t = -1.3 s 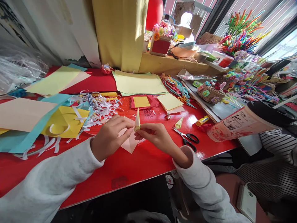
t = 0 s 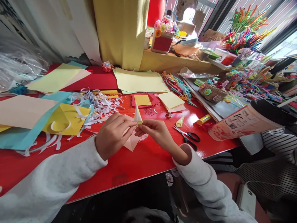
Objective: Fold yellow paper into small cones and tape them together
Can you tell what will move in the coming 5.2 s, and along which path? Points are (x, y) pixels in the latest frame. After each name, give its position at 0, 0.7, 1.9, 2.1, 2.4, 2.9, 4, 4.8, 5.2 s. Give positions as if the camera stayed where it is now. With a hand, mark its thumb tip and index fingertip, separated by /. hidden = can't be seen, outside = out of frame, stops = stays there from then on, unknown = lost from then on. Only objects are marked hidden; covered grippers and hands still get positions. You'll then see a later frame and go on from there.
pale yellow folded paper cone: (137, 115) (138, 116) (137, 117) (137, 118) (137, 119) (138, 119) (134, 118) (135, 121) (137, 121)

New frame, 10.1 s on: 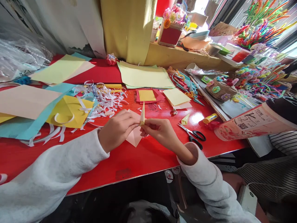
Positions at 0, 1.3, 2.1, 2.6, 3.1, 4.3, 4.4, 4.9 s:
pale yellow folded paper cone: (142, 115) (142, 115) (140, 115) (140, 116) (139, 115) (137, 113) (137, 113) (136, 108)
left hand: (139, 123)/(142, 124) (137, 124)/(140, 125) (137, 123)/(139, 124) (136, 122)/(137, 126) (118, 103)/(117, 106) (140, 122)/(140, 122) (140, 121)/(140, 123) (138, 114)/(137, 118)
right hand: (144, 127)/(140, 130) (143, 129)/(139, 131) (143, 127)/(139, 129) (142, 128)/(138, 130) (148, 123)/(144, 125) (147, 123)/(144, 127) (146, 123)/(143, 126) (145, 123)/(143, 120)

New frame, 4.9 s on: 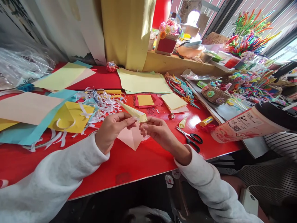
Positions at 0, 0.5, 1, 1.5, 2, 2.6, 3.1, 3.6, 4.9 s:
pale yellow folded paper cone: (136, 113) (136, 115) (136, 115) (138, 119) (140, 122) stops
left hand: (137, 118)/(137, 122) (137, 119)/(135, 124) (133, 118)/(128, 116) (135, 126)/(137, 123) (137, 126)/(139, 125) (137, 126)/(140, 125) (136, 127)/(138, 126) (137, 127)/(139, 125) (136, 124)/(139, 124)
right hand: (144, 127)/(143, 124) (141, 125)/(138, 126) (141, 122)/(139, 126) (141, 126)/(139, 128) (141, 130)/(138, 131) stops

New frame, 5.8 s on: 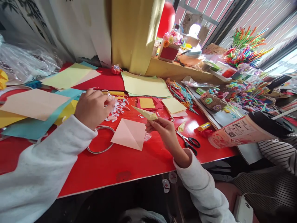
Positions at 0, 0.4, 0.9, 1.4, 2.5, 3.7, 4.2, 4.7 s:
pale yellow folded paper cone: (147, 114) (140, 120) (135, 125) (134, 124) (139, 126) (139, 128) (139, 127) (140, 130)
left hand: (115, 103)/(111, 106) (114, 107)/(111, 108) (131, 118)/(131, 120) (127, 104)/(132, 113) (137, 126)/(138, 124) (138, 126)/(138, 128) (137, 127)/(136, 129) (137, 126)/(142, 126)
right hand: (152, 121)/(148, 123) (147, 128)/(143, 129) (143, 132)/(137, 127) (145, 128)/(139, 132) (142, 129)/(137, 131) (143, 131)/(136, 131) (142, 131)/(135, 130) (145, 127)/(138, 129)

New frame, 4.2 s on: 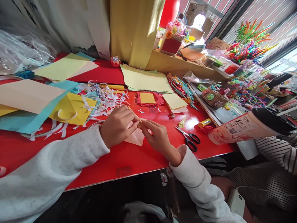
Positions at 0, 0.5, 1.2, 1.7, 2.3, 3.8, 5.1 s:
pale yellow folded paper cone: (140, 122) (141, 124) (141, 124) (142, 110) (137, 110) (135, 116) (139, 126)
left hand: (138, 122)/(137, 124) (138, 120)/(143, 120) (137, 121)/(142, 122) (131, 108)/(130, 108) (142, 121)/(142, 122) (139, 121)/(141, 124) (139, 122)/(136, 122)
right hand: (143, 126)/(135, 125) (146, 122)/(139, 124) (145, 123)/(140, 126) (151, 121)/(145, 117) (146, 124)/(141, 116) (145, 124)/(138, 120) (143, 126)/(137, 128)

